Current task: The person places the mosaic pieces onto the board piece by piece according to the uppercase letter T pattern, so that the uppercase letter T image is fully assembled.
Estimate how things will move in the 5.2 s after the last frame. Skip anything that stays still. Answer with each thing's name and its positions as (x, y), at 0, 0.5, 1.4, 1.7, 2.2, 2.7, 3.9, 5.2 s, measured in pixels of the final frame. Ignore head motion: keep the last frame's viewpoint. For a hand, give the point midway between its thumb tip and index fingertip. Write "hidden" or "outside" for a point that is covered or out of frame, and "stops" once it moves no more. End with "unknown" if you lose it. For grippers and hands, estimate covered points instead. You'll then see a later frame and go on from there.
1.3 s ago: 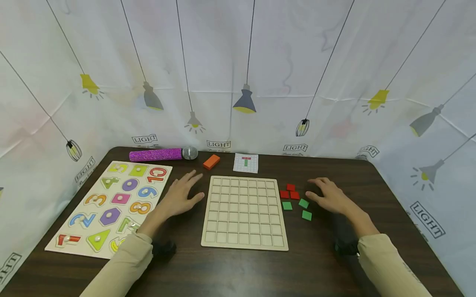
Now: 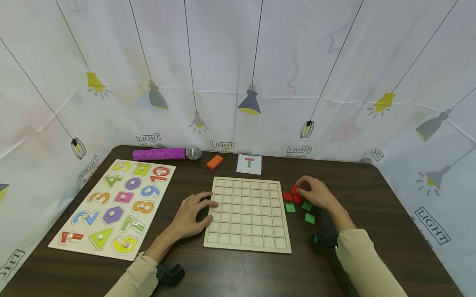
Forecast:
red square mosaic tile: (295, 190) (285, 185) (258, 185) (251, 186) (241, 186) (238, 191) stops
right hand: (303, 187) (294, 182) (268, 181) (261, 182) (250, 182) (247, 186) (273, 179) (305, 197)

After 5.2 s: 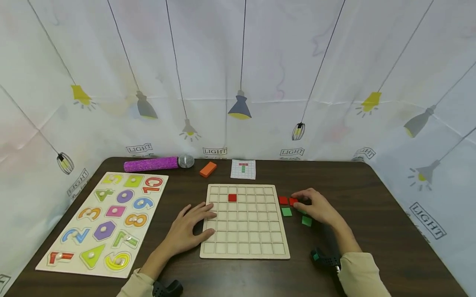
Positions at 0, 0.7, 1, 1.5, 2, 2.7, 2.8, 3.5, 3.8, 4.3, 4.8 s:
red square mosaic tile: (293, 201) (294, 200) (293, 197) (283, 192) (272, 192) (255, 193) (254, 194) (243, 196) stops
right hand: (300, 199) (301, 197) (300, 192) (290, 187) (280, 186) (265, 190) (264, 190) (253, 192) (252, 193) (251, 194) (256, 191)

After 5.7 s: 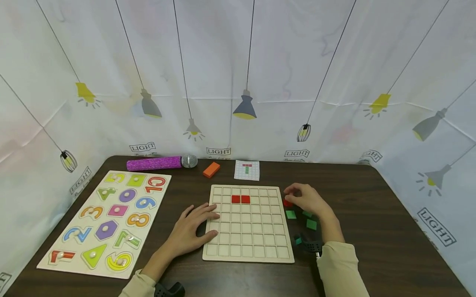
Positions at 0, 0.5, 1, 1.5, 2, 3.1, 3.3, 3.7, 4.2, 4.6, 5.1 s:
red square mosaic tile: (287, 203) (286, 202) (286, 198) (275, 196) (268, 196) (255, 200) stops
right hand: (292, 194) (292, 199) (292, 195) (283, 191) (277, 191) (265, 195) (264, 195) (263, 196) (264, 196) (267, 194) (281, 196)

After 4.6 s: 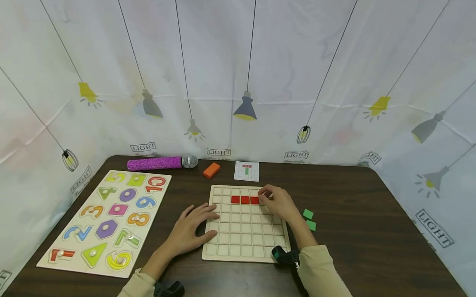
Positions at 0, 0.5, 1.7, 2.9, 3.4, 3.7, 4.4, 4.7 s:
green square mosaic tile: (308, 214) hidden (308, 215) (309, 213) (305, 210) (300, 206) (284, 203) (276, 203)
right hand: (266, 194) (280, 196) (313, 204) (315, 208) (312, 203) (308, 201) (293, 199) (286, 198)

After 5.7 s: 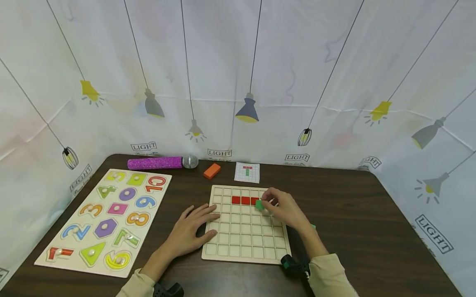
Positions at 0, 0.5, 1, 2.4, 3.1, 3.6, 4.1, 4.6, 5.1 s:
green square mosaic tile: (260, 205) (251, 206) (247, 208) stops
green square mosaic tile: (313, 226) (313, 226) (313, 226) (313, 226) hidden hidden (311, 227) (311, 226) (305, 219)
right hand: (269, 201) (261, 201) (257, 203) (271, 200) (292, 205) (304, 214) (312, 223) (315, 223) (311, 215)

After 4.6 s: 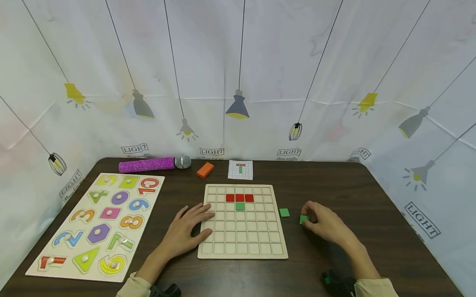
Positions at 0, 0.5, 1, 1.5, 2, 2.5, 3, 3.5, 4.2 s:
green square mosaic tile: (304, 219) (299, 213) (281, 206) (264, 207) (250, 209) (242, 215) stops
right hand: (308, 216) (304, 209) (289, 202) (272, 201) (261, 205) (252, 209) (252, 210) (253, 208) (287, 203)

